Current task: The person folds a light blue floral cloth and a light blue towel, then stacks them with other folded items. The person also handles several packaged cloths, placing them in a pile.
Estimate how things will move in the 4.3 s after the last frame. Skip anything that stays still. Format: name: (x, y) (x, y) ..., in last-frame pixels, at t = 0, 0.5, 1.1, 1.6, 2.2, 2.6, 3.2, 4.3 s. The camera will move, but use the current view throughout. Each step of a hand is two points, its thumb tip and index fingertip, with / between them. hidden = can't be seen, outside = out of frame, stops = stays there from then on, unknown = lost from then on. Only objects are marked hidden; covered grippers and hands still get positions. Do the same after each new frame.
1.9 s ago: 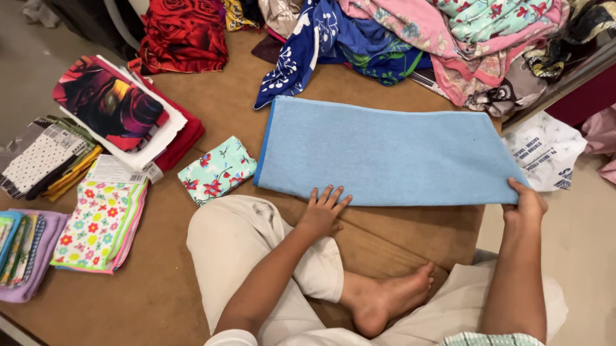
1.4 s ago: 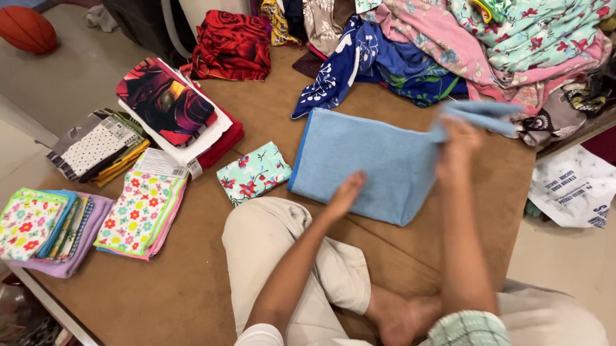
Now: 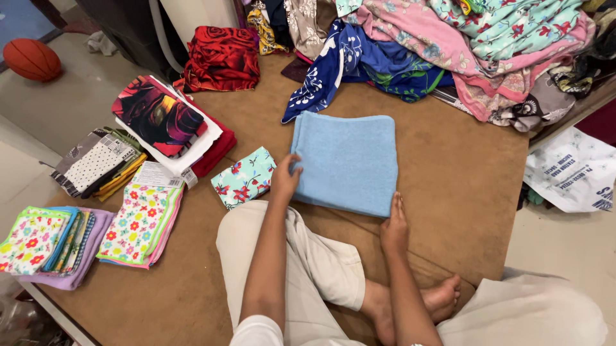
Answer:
light blue towel: (345, 162) (343, 162) (344, 161) (344, 157) (343, 155) (343, 155) (343, 157) (371, 180)
left hand: (300, 170)/(295, 159) (294, 162)/(281, 163) (309, 136)/(303, 119) (304, 137)/(301, 116) (326, 164)/(328, 148) (307, 149)/(302, 133) (305, 166)/(286, 157) (326, 172)/(316, 160)
right hand: (393, 219)/(397, 191) (390, 219)/(392, 190) (390, 218)/(392, 189) (379, 214)/(387, 190) (330, 169)/(335, 153) (358, 140)/(363, 124) (383, 185)/(393, 170) (424, 182)/(425, 186)

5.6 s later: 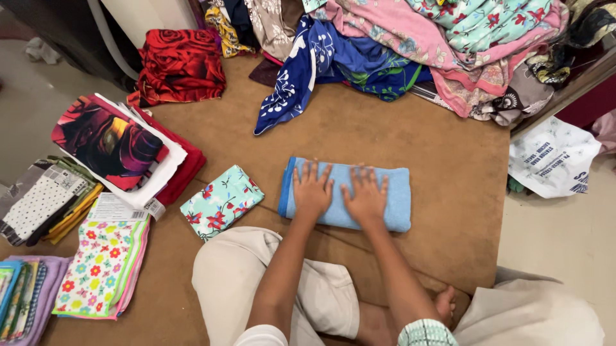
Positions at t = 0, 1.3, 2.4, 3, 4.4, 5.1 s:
light blue towel: (345, 195) (323, 222) (98, 135) (113, 140) stops
left hand: (330, 181)/(328, 163) (253, 191)/(231, 180) (123, 133)/(112, 120) (246, 183)/(233, 165) (417, 164)/(431, 135) (415, 38)/(419, 17)
right hand: (345, 186)/(356, 167) (378, 208)/(372, 208) (164, 160)/(184, 139) (247, 185)/(240, 153) (423, 168)/(441, 131) (441, 31)/(438, 12)

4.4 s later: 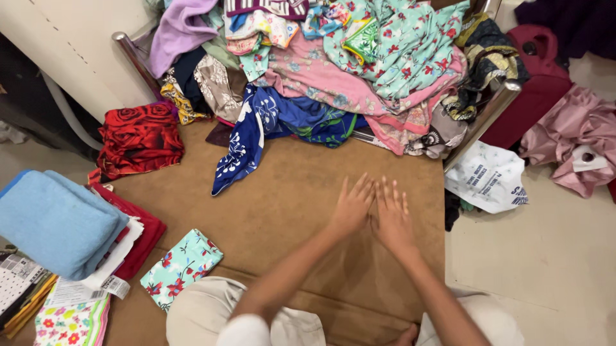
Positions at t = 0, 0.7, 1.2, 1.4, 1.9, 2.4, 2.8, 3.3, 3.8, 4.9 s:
pack of leaf-print and pink cloths: (362, 43) (362, 43) (347, 67) (346, 78) (352, 204) (339, 245) (337, 243) (327, 259) (330, 263) (331, 221)
left hand: (366, 212)/(373, 185) (349, 102)/(349, 86) (339, 127)/(337, 106) (329, 126)/(325, 118) (332, 232)/(329, 225) (315, 262)/(318, 253) (318, 267)/(317, 257) (302, 259)/(318, 257) (320, 272)/(317, 257) (316, 223)/(331, 212)
right hand: (370, 216)/(377, 182) (369, 95)/(363, 81) (366, 89)/(357, 82) (359, 137)/(353, 130) (345, 276)/(339, 267) (335, 315)/(329, 318) (366, 216)/(365, 213) (367, 293)/(354, 286) (345, 243)/(351, 225) (344, 194)/(349, 188)

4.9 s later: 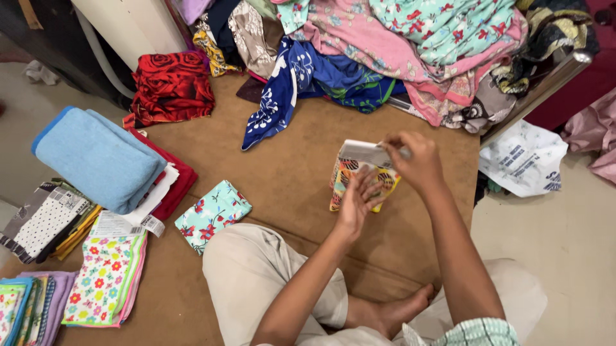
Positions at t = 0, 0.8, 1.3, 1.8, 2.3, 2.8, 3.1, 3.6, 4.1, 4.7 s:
pack of leaf-print and pink cloths: (364, 176) (343, 209) (341, 215) (340, 216) (340, 216) (341, 217) (333, 225) (338, 219) (342, 217) (343, 219)
left hand: (347, 178)/(362, 169) (299, 228)/(321, 222) (310, 236)/(319, 234) (310, 237)/(319, 233) (309, 237)/(304, 230) (311, 239)/(317, 234) (301, 247)/(307, 239) (309, 204)/(314, 204) (319, 214)/(311, 204) (333, 215)/(316, 200)
right hand: (382, 149)/(388, 144) (323, 262)/(321, 257) (345, 216)/(340, 192) (367, 187)/(367, 185) (391, 180)/(392, 178) (366, 211)/(359, 206) (330, 255)/(315, 241) (374, 214)/(357, 211) (364, 220)/(369, 218) (353, 218)/(364, 202)

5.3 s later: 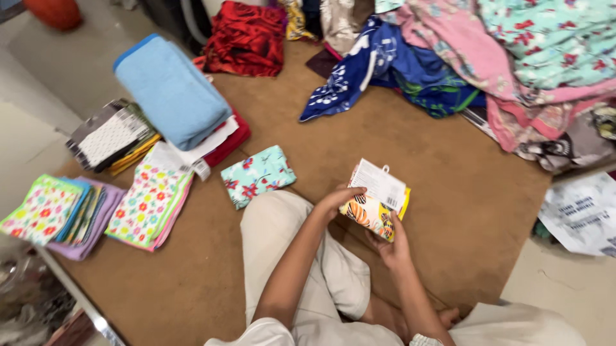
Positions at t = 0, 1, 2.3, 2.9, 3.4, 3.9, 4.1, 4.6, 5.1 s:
pack of leaf-print and pink cloths: (374, 199) (178, 283) (164, 285) stops
pack of bright flower-print cloths: (151, 198) (151, 198) (151, 198) (161, 182) (152, 202) (260, 143) (354, 84) (388, 205) (383, 215)
left hand: (364, 190)/(365, 188) (159, 293)/(138, 292) (154, 208)/(151, 198) (163, 158)/(155, 151) (140, 201)/(127, 194) (239, 114)/(229, 95) (328, 70)/(325, 54) (357, 233)/(363, 225) (369, 203)/(368, 193)
right hand: (393, 213)/(384, 210) (180, 268)/(186, 256) (195, 223)/(191, 220) (195, 196)/(195, 190) (179, 207)/(192, 187) (289, 124)/(306, 96) (382, 81)/(398, 65) (403, 251)/(400, 244) (399, 214)/(404, 204)

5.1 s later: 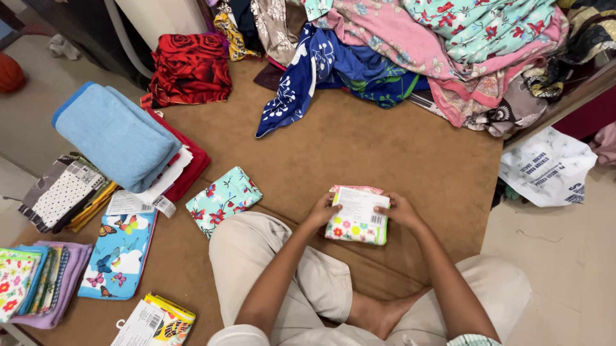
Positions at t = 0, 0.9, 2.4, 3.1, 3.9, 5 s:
pack of bright flower-print cloths: (358, 214) (357, 214) (345, 201) (345, 214) (132, 338) outside
left hand: (343, 206)/(342, 195) (350, 211)/(341, 192) (355, 213)/(343, 192) (324, 211)/(314, 206) outside outside
right hand: (374, 209)/(377, 199) (352, 208)/(358, 188) (332, 206)/(330, 188) (353, 193)/(354, 193) (137, 318)/(137, 304) (172, 342)/outside

